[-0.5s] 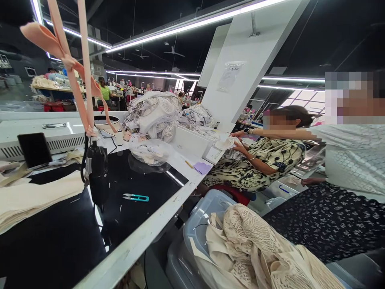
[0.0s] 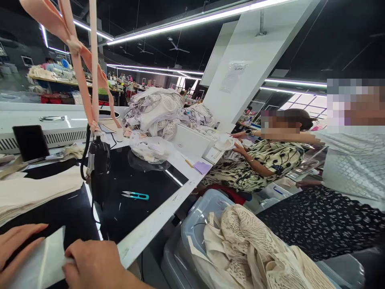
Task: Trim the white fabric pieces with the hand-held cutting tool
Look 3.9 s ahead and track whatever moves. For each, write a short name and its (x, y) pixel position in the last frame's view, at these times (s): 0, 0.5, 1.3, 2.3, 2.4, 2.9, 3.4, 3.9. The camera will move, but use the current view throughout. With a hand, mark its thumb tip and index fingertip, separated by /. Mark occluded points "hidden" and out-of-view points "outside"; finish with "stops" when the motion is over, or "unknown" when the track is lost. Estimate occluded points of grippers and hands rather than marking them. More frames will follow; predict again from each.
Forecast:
black hand-held cutting tool: (99, 170) (99, 170) (131, 154) (116, 164) (116, 164) (113, 168) stops
white fabric piece: (42, 262) (63, 257) (72, 261) (74, 268) (74, 268) (69, 271) (67, 273) (71, 272)
right hand: (60, 273)/(63, 263) (86, 269)/(80, 271) (104, 171)/(114, 147) (61, 178)/(83, 156) (61, 178)/(82, 157) (60, 184)/(78, 160) stops

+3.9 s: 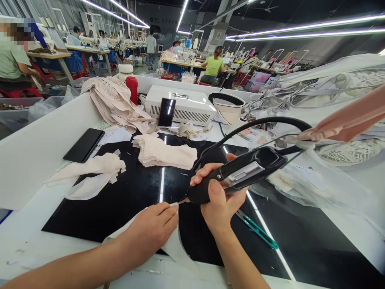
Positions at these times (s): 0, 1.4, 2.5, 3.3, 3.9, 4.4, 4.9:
black hand-held cutting tool: (236, 174) (230, 175) (230, 181) (313, 245) (301, 237) (293, 237) (301, 251)
white fabric piece: (168, 240) (167, 242) (165, 243) (141, 210) stops
left hand: (169, 219)/(177, 217) (168, 218)/(178, 219) (167, 217)/(176, 215) (183, 245)/(185, 237) (180, 242)/(181, 235) stops
right hand: (208, 175)/(228, 157) (202, 173)/(222, 157) (203, 176)/(223, 159) (237, 211)/(265, 190) (233, 211)/(261, 188) (230, 209)/(255, 190) (232, 215)/(256, 196)

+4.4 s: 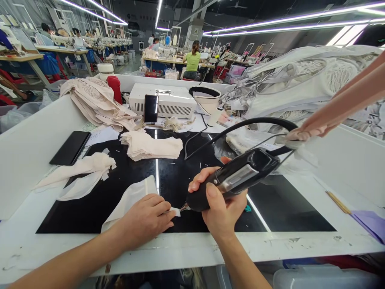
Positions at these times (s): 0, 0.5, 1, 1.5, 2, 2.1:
black hand-held cutting tool: (232, 178) (236, 184) (250, 190) (229, 178) (231, 180) (241, 182)
left hand: (174, 220)/(175, 215) (173, 219)/(174, 215) (172, 219)/(172, 221) stops
right hand: (206, 179)/(223, 161) (207, 183)/(224, 165) (218, 191)/(238, 171) (201, 178)/(221, 160) (202, 179)/(222, 162) (208, 180)/(226, 164)

